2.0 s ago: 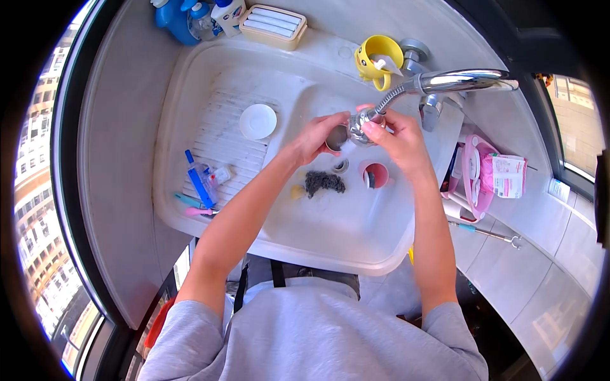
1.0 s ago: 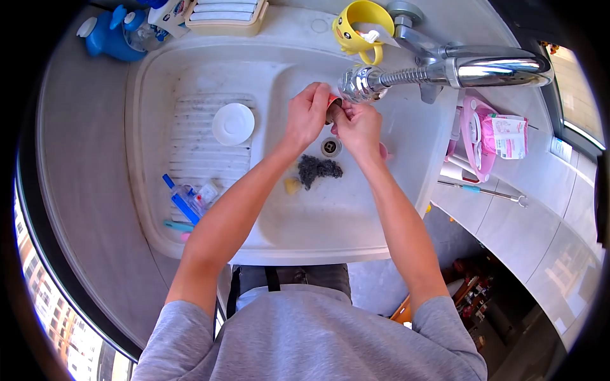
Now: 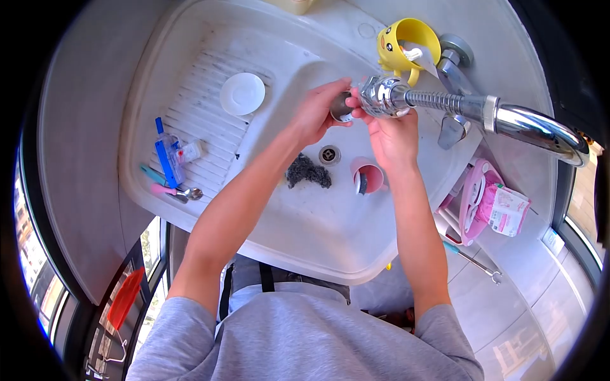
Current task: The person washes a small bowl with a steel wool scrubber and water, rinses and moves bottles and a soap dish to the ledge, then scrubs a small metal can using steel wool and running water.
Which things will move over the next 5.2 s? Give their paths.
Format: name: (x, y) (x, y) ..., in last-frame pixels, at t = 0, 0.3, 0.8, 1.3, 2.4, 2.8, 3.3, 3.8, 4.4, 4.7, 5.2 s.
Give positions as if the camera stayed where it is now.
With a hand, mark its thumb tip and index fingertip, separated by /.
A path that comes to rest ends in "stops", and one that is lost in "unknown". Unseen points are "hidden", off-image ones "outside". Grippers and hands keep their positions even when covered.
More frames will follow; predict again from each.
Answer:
small red metal can: (343, 107) (323, 105) (292, 104) (267, 137) (285, 163) (294, 167) (282, 168) (281, 180) (285, 161) (292, 168) (288, 168)
large steel wool scrubber: (304, 170) (304, 170) (304, 170) (304, 171) (291, 187) (290, 184) (288, 180) (286, 177) (301, 177) (297, 191) (316, 182)
left hand: (343, 77)/(354, 90) (376, 83)/(379, 84) (305, 103)/(300, 93) (259, 110)/(279, 125) (279, 139)/(290, 151) (292, 149)/(298, 158) (288, 152)/(286, 160) (281, 165)/(277, 173) (276, 143)/(291, 141) (287, 135)/(303, 152) (286, 135)/(305, 156)
right hand: (368, 98)/(366, 83) (407, 120)/(405, 107) (419, 130)/(417, 121) (319, 187)/(329, 167) (275, 177)/(280, 172) (292, 180)/(291, 173) (294, 178)/(285, 169) (300, 198)/(285, 182) (285, 162)/(282, 159) (284, 186)/(285, 171) (310, 188)/(316, 164)

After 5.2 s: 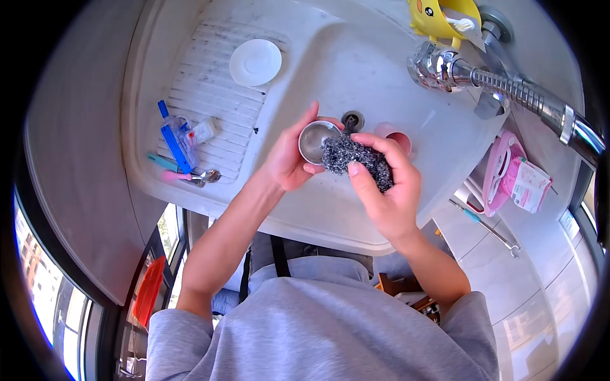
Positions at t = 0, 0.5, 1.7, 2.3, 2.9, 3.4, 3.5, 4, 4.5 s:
small red metal can: (319, 143) (307, 147) (302, 155) (316, 157) (309, 176) (295, 165) (297, 167) (305, 161) (311, 189)
large steel wool scrubber: (356, 160) (328, 158) (324, 164) (343, 165) (315, 180) (354, 169) (349, 168) (326, 172) (331, 217)
left hand: (314, 106)/(339, 129) (294, 126)/(308, 122) (291, 133)/(308, 134) (303, 132)/(322, 140) (314, 151)/(326, 167) (299, 136)/(318, 156) (299, 133)/(320, 152) (305, 134)/(318, 149) (293, 163)/(321, 164)
right hand: (352, 169)/(357, 141) (328, 131)/(319, 139) (316, 151)/(313, 148) (325, 156)/(331, 146) (326, 204)/(324, 201) (372, 166)/(370, 142) (362, 176)/(365, 141) (309, 167)/(309, 159) (307, 207)/(305, 194)

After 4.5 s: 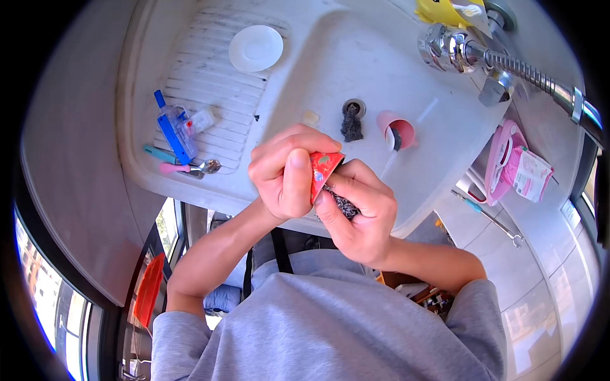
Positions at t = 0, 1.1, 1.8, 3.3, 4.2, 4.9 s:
small red metal can: (322, 171) (326, 148) (362, 292) (396, 380) outside outside
large steel wool scrubber: (343, 202) (349, 163) (452, 348) (448, 360) outside outside
left hand: (303, 143)/(332, 145) (316, 122)/(327, 131) (373, 257)/(392, 276) outside/(423, 373) outside outside
right hand: (317, 192)/(315, 177) (333, 160)/(330, 158) (451, 335)/(472, 352) (444, 357)/(468, 358) outside outside

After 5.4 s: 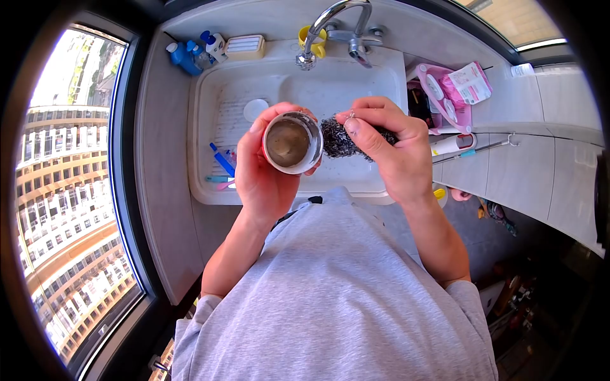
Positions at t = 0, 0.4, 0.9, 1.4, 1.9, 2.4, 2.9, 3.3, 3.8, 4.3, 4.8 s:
small red metal can: (292, 143) (297, 139) (297, 140) (300, 139) (288, 133) (285, 124) (310, 115) (318, 106) (317, 109) (318, 97) (316, 110)
large steel wool scrubber: (349, 138) (353, 128) (335, 136) (337, 135) (334, 130) (302, 132) (322, 140) (335, 126) (336, 126) (334, 114) (331, 127)
left hand: (250, 119)/(295, 105) (259, 118)/(305, 108) (260, 116)/(299, 113) (266, 111)/(300, 115) (257, 105)/(287, 112) (270, 97)/(287, 106) (297, 94)/(312, 94) (313, 89)/(332, 88) (321, 88)/(322, 99) (307, 74)/(318, 67) (310, 82)/(301, 103)
right hand: (350, 125)/(343, 117) (336, 124)/(343, 109) (309, 123)/(309, 114) (317, 121)/(315, 118) (326, 114)/(322, 105) (295, 144)/(294, 125) (317, 134)/(301, 123) (338, 132)/(328, 104) (322, 140)/(317, 126) (320, 120)/(316, 108) (324, 135)/(309, 121)

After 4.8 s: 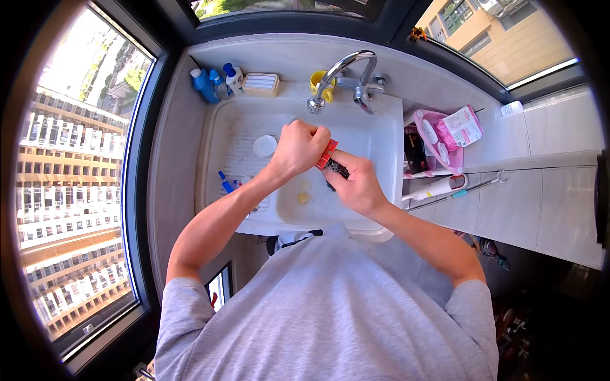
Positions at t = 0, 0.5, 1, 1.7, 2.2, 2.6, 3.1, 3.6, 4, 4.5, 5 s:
small red metal can: (325, 152) (325, 130) (316, 145) (317, 135) (322, 151) (323, 144) (324, 162) (311, 153) (300, 165) (309, 162) (310, 166)
large steel wool scrubber: (336, 168) (342, 148) (325, 159) (330, 166) (334, 171) (343, 159) (333, 178) (353, 167) (363, 160) (312, 164) (323, 180)
left hand: (322, 128)/(312, 145) (313, 111)/(331, 104) (314, 122)/(306, 144) (320, 103)/(335, 107) (329, 127)/(339, 97) (321, 123)/(331, 135) (325, 137)/(317, 157) (302, 134)/(320, 131) (286, 136)/(315, 145) (299, 137)/(320, 142) (307, 146)/(315, 150)
right hand: (331, 174)/(319, 161) (338, 142)/(332, 139) (322, 163)/(314, 150) (333, 156)/(323, 140) (326, 159)/(321, 158) (334, 156)/(329, 152) (328, 181)/(322, 173) (371, 166)/(358, 161) (375, 163)/(364, 154) (329, 183)/(320, 165) (313, 175)/(305, 167)

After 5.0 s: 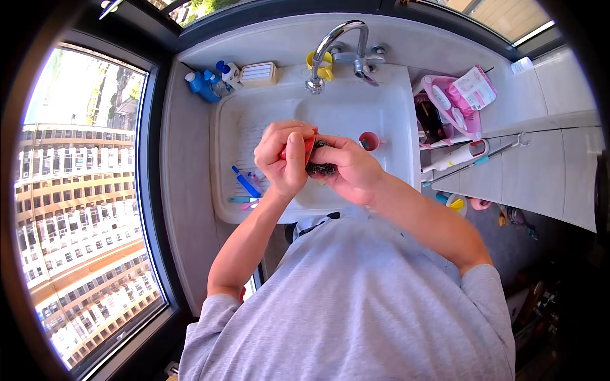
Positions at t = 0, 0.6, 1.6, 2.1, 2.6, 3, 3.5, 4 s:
small red metal can: (305, 150) (318, 145) (294, 121) (300, 132) (302, 135) (267, 135) (255, 151) (263, 155)
large steel wool scrubber: (321, 162) hidden (342, 125) (304, 132) (315, 157) (354, 120) (343, 133) (343, 130)
left hand: (297, 129)/(308, 132) (310, 126)/(319, 140) (274, 103)/(297, 101) (280, 114)/(312, 106) (297, 115)/(306, 118) (245, 108)/(273, 109) (243, 121)/(263, 122) (252, 128)/(272, 130)
right hand: (310, 158)/(300, 151) (332, 153)/(318, 147) (360, 131)/(342, 118) (331, 149)/(308, 128) (305, 166)/(296, 160) (370, 131)/(365, 128) (361, 141)/(352, 137) (360, 141)/(341, 112)

